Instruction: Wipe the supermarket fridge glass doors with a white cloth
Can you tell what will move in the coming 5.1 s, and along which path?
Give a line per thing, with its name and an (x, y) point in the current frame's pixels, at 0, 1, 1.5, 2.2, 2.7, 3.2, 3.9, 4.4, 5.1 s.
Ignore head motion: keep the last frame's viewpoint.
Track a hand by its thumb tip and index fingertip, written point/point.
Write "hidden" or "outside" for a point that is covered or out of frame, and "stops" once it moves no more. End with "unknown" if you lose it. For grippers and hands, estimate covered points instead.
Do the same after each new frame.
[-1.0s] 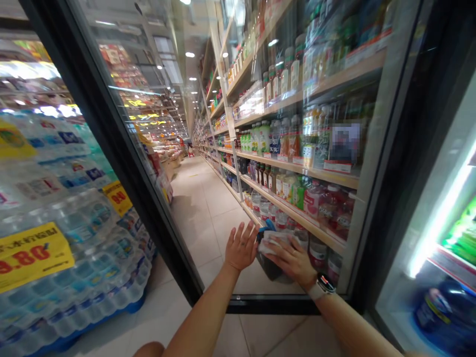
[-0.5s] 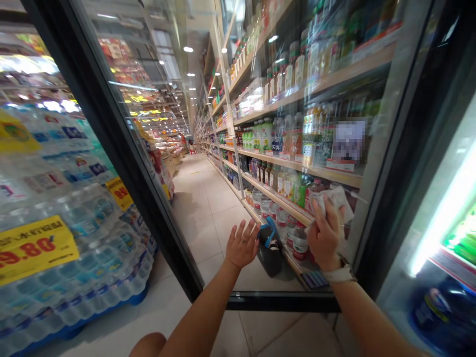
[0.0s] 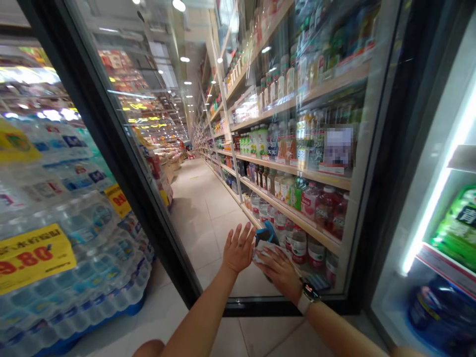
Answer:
white cloth: (266, 254) (325, 203) (267, 247) (277, 237) (314, 214) (259, 266) (318, 212) (273, 251) (272, 238)
right hand: (268, 266)/(254, 263) (311, 220)/(302, 202) (270, 259)/(256, 256) (274, 250)/(265, 247) (304, 228)/(290, 214) (262, 280)/(251, 277) (312, 227)/(304, 213) (278, 264)/(263, 257) (276, 249)/(262, 244)

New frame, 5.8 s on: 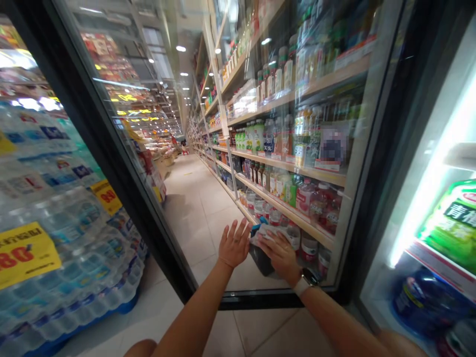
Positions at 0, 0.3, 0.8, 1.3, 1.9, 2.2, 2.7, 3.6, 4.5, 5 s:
white cloth: (266, 236) (260, 266) (271, 235) (294, 215) (260, 264) (273, 236) (305, 216) (278, 232) (265, 246) (259, 257)
right hand: (271, 248)/(255, 242) (259, 280)/(248, 275) (273, 245)/(259, 242) (287, 230)/(275, 217) (259, 279)/(248, 275) (273, 248)/(261, 243) (298, 232)/(288, 217) (279, 244)/(266, 240) (268, 257)/(254, 252) (261, 270)/(250, 268)

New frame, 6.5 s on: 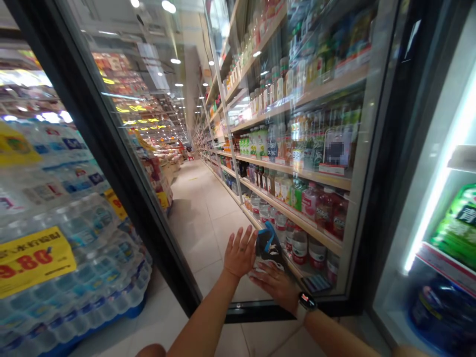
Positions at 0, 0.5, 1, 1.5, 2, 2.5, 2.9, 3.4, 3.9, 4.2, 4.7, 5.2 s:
white cloth: (264, 268) (275, 237) (281, 226) (265, 234) (267, 257) (311, 213) (273, 242) (268, 248) (325, 214) (308, 226) (284, 239) (311, 224)
left hand: (253, 247)/(256, 233) (252, 246)/(255, 232) (240, 248)/(238, 232) (244, 255)/(239, 236) (241, 238)/(239, 223) (247, 234)/(238, 223) (250, 239)/(240, 226) stops
right hand: (263, 283)/(252, 279) (275, 250)/(264, 246) (283, 235)/(270, 226) (269, 248)/(251, 238) (269, 270)/(255, 265) (296, 231)/(297, 214) (278, 253)/(264, 244) (274, 259)/(257, 252) (314, 229)/(304, 214) (300, 241)/(289, 227) (288, 250)/(273, 245) (306, 238)/(295, 224)

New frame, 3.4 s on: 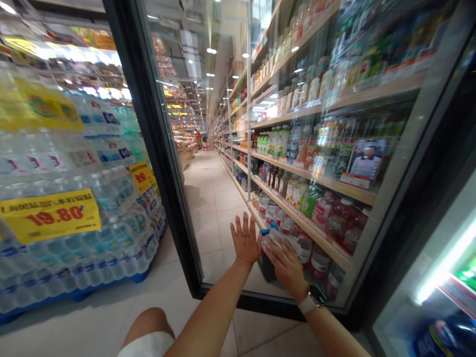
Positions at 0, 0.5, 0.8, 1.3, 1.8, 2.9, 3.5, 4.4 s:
white cloth: (276, 244) (342, 222) (321, 231) (293, 239) (325, 229) (302, 241) (307, 238) (268, 266)
right hand: (280, 256)/(264, 246) (327, 235)/(320, 218) (310, 244)/(301, 228) (296, 250)/(282, 242) (316, 242)/(308, 226) (301, 250)/(287, 237) (305, 245)/(292, 237) (268, 276)/(257, 271)

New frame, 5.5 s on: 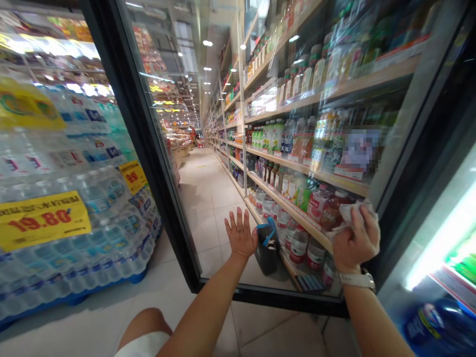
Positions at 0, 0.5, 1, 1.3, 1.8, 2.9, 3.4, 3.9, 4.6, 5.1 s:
white cloth: (355, 216) (353, 216) (270, 246) (261, 269) (266, 257) (364, 223) (306, 231) (264, 266) (271, 245) (317, 223)
right hand: (353, 228)/(351, 208) (345, 229)/(351, 208) (274, 258)/(258, 251) (259, 281)/(250, 277) (267, 267)/(255, 263) (355, 232)/(378, 216) (302, 241)/(293, 227) (262, 277)/(254, 274) (272, 255)/(260, 251) (316, 232)/(302, 221)

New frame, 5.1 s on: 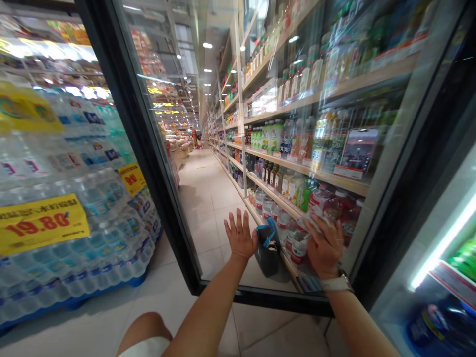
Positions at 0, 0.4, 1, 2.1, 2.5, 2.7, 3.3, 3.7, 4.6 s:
white cloth: (317, 224) (352, 219) (316, 226) (267, 254) (314, 223) (337, 217) (330, 220) (276, 242) (329, 218)
right hand: (317, 233)/(303, 222) (350, 232)/(350, 213) (313, 239)/(304, 223) (268, 264)/(256, 262) (313, 233)/(300, 223) (337, 230)/(329, 215) (324, 233)/(321, 215) (279, 252)/(263, 247) (324, 230)/(317, 213)

